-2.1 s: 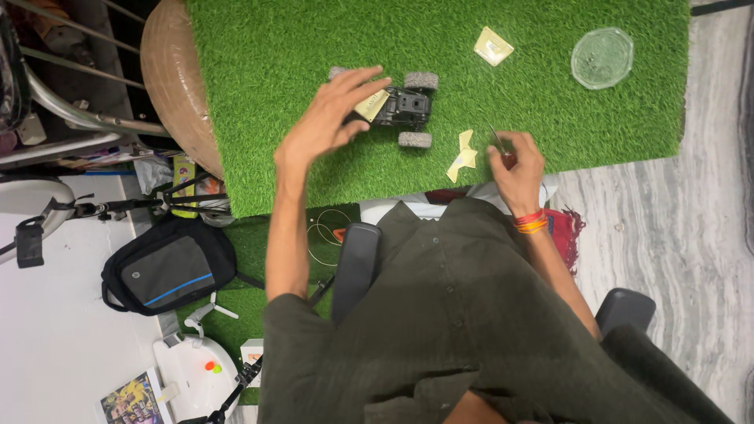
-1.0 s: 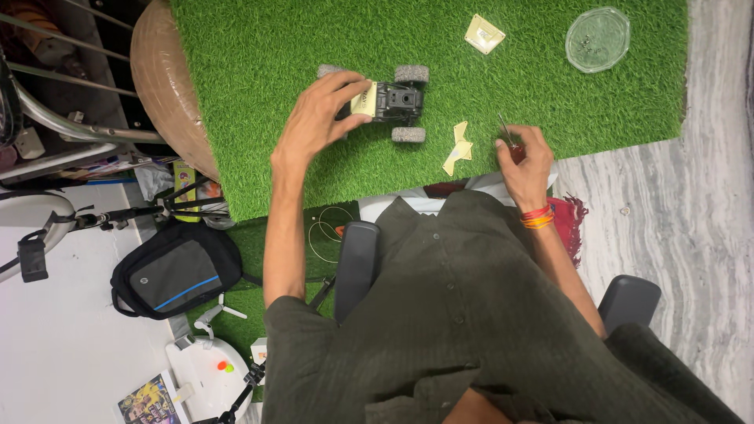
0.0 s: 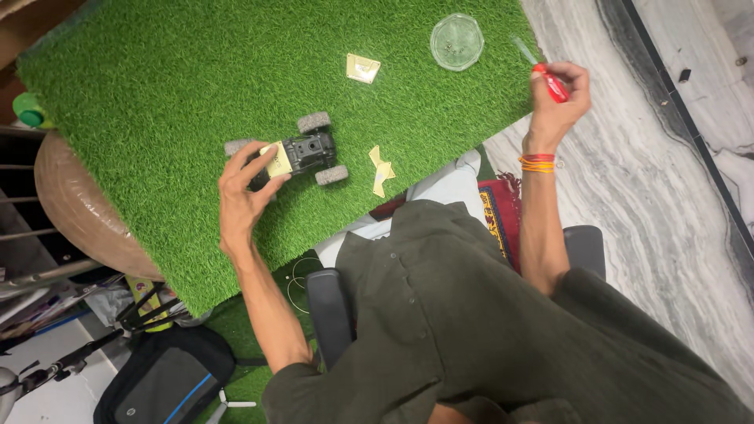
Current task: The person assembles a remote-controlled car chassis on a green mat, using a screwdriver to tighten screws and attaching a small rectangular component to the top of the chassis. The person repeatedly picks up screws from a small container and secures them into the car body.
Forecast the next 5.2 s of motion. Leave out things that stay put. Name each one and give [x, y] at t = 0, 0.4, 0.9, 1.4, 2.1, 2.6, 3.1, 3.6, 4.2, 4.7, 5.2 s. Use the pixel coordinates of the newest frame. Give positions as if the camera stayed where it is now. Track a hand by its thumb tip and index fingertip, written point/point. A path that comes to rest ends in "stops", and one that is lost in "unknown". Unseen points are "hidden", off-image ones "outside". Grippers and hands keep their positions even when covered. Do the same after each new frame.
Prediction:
red-handled screwdriver: [544, 74] [498, 61] [514, 60] [502, 57] [510, 61] [506, 94] [446, 105] [365, 156] [354, 174] [356, 181] [362, 192]
black toy car chassis with grey wheels: [287, 158] [286, 157] [282, 157] [284, 155] [283, 158] [285, 158] [282, 159] [274, 170] [266, 174] stops
cream rectangular cover plate: [277, 159] [275, 159] [271, 158] [273, 155] [272, 159] [273, 160] [273, 162] [268, 170] [262, 172] stops
left hand: [285, 181]/[274, 150] [286, 180]/[271, 148] [284, 178]/[268, 148] [282, 179]/[268, 149] [284, 178]/[268, 151] [285, 180]/[268, 151] [287, 179]/[269, 157] [291, 187]/[262, 164] [302, 200]/[291, 195] [311, 209]/[301, 204] [317, 215]/[288, 193]
right hand: [537, 72]/[549, 69] [497, 56]/[506, 53] [510, 56]/[529, 52] [497, 53]/[507, 52] [513, 56]/[521, 55] [510, 91]/[521, 85] [455, 104]/[466, 89] [370, 149]/[375, 135] [361, 167]/[366, 155] [363, 174]/[366, 158] [369, 188]/[380, 165]

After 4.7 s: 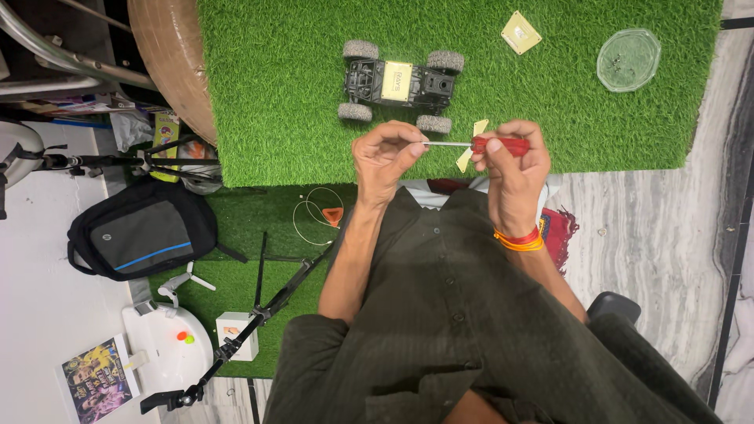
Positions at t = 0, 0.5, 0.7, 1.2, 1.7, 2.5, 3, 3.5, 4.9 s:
red-handled screwdriver: [479, 145] [487, 159] [492, 166] [478, 175] [491, 142] [436, 89] [421, 94] [417, 95] [455, 114]
left hand: [419, 147]/[415, 137] [423, 157]/[410, 119] [425, 163]/[414, 126] [411, 170]/[414, 131] [405, 131]/[395, 91] [398, 105]/[396, 66] [397, 106]/[396, 66] [398, 105]/[396, 67] [402, 111]/[395, 103]
right hand: [494, 142]/[505, 128] [497, 159]/[525, 143] [500, 165]/[535, 152] [485, 181]/[506, 158] [502, 142]/[522, 118] [433, 94]/[455, 57] [418, 101]/[428, 58] [414, 103]/[419, 60] [467, 111]/[485, 89]

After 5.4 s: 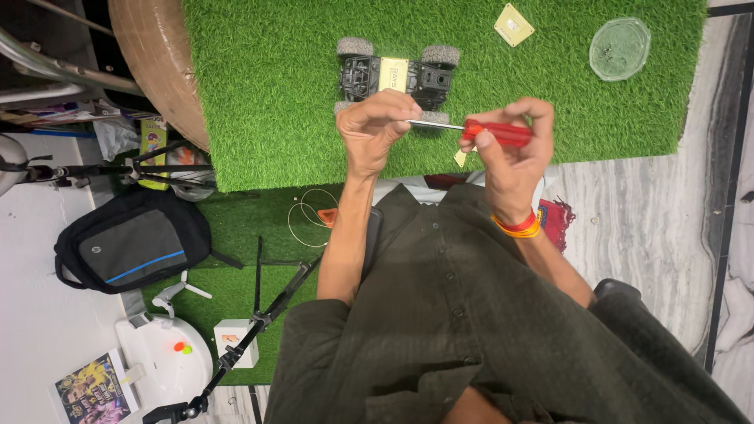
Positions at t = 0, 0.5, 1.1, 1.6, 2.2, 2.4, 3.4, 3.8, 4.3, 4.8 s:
red-handled screwdriver: [474, 130] [507, 115] [430, 84] [425, 82] [423, 83] [422, 84] [406, 87] stops
left hand: [412, 125]/[408, 118] [402, 110]/[389, 61] [399, 103]/[398, 70] [398, 102]/[398, 69] [399, 102]/[399, 69] [399, 101]/[400, 69] [404, 93]/[407, 72] [416, 109]/[400, 56] [409, 90]/[399, 34] [402, 99]/[401, 57]
right hand: [484, 131]/[513, 111] [497, 110]/[518, 101] [423, 85]/[437, 61] [421, 84]/[431, 61] [418, 86]/[425, 62] [410, 88]/[420, 62] [407, 105]/[399, 77] [385, 83]/[418, 64] [419, 97]/[413, 81] [387, 104]/[404, 80]

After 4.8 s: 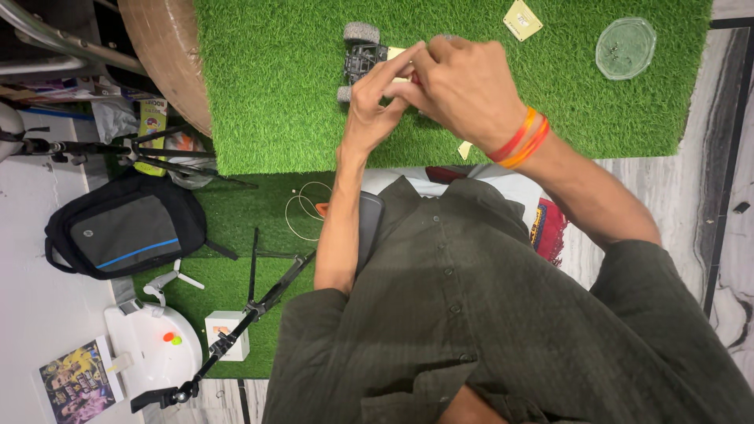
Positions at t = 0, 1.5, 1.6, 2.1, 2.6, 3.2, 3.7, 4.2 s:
red-handled screwdriver: [416, 78] [422, 77] [423, 75] [436, 91] [448, 107] [672, 130] [669, 114] [562, 120]
black toy car chassis with grey wheels: [397, 68] [402, 73] [405, 71] [411, 68] [416, 74] [419, 76] [421, 75] [410, 71]
cream rectangular cover plate: [397, 60] [403, 71] [405, 67] [413, 66] [415, 72] [411, 73] [412, 73] [407, 68]
left hand: [411, 91]/[414, 49] [392, 65]/[405, 33] [389, 63]/[401, 34] [407, 89]/[415, 55] [412, 96]/[419, 61] [415, 99]/[419, 61] [418, 100]/[419, 63] [458, 109]/[469, 94]
right hand: [398, 93]/[418, 69] [418, 91]/[438, 75] [419, 91]/[440, 78] [422, 115]/[419, 94] [442, 105]/[449, 92] [668, 113]/[678, 113] [669, 100]/[675, 101] [581, 116]/[569, 112]

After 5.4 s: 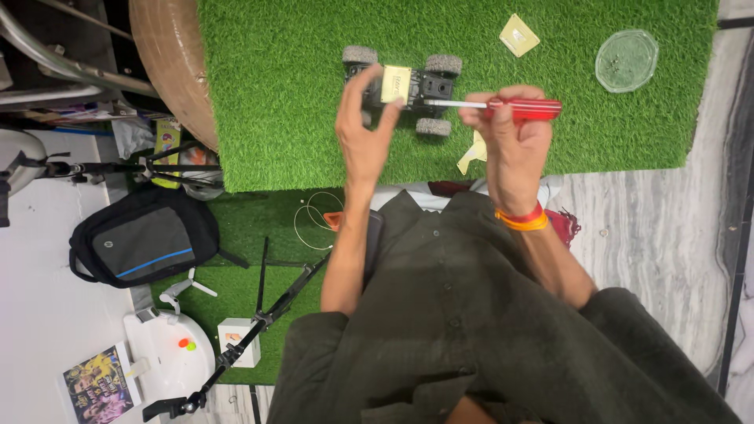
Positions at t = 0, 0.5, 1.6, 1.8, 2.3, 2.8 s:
red-handled screwdriver: [497, 108] [423, 24] [403, 27] [383, 29] [383, 21] [375, 26]
left hand: [405, 107]/[383, 77] [403, 92]/[373, 68] [401, 89]/[377, 63] [402, 89]/[378, 64] [392, 80]/[363, 54] [376, 44]/outside
right hand: [502, 108]/[500, 97] [406, 30]/[419, 7] [384, 35]/[398, 14] [374, 46]/[383, 29] [359, 28]/[385, 8] [365, 53]/[372, 13]

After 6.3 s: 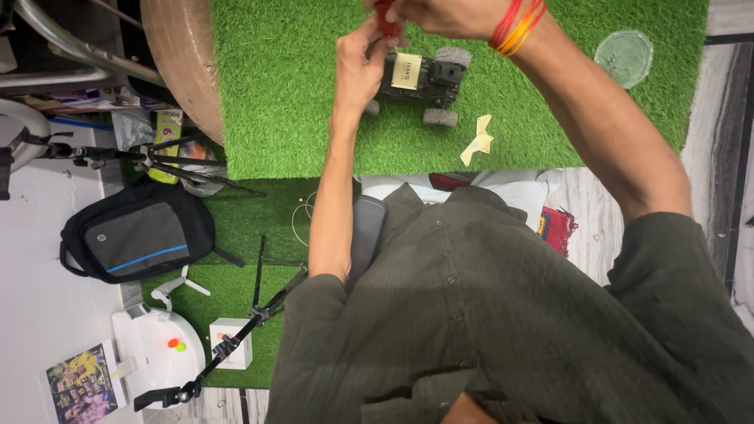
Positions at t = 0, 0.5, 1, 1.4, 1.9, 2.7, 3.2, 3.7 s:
red-handled screwdriver: [386, 20] [388, 9] [573, 77] [689, 119] [672, 102] [654, 92] [622, 102] [556, 121]
left hand: [384, 38]/[397, 20] [393, 43]/[397, 26] [397, 52]/[401, 39] [394, 55]/[404, 38] [398, 53]/[404, 39] [398, 54]/[404, 39] [445, 93]/[453, 69] [488, 136]/[488, 120]
right hand: [397, 12]/[385, 9] [386, 24]/[388, 5] unknown

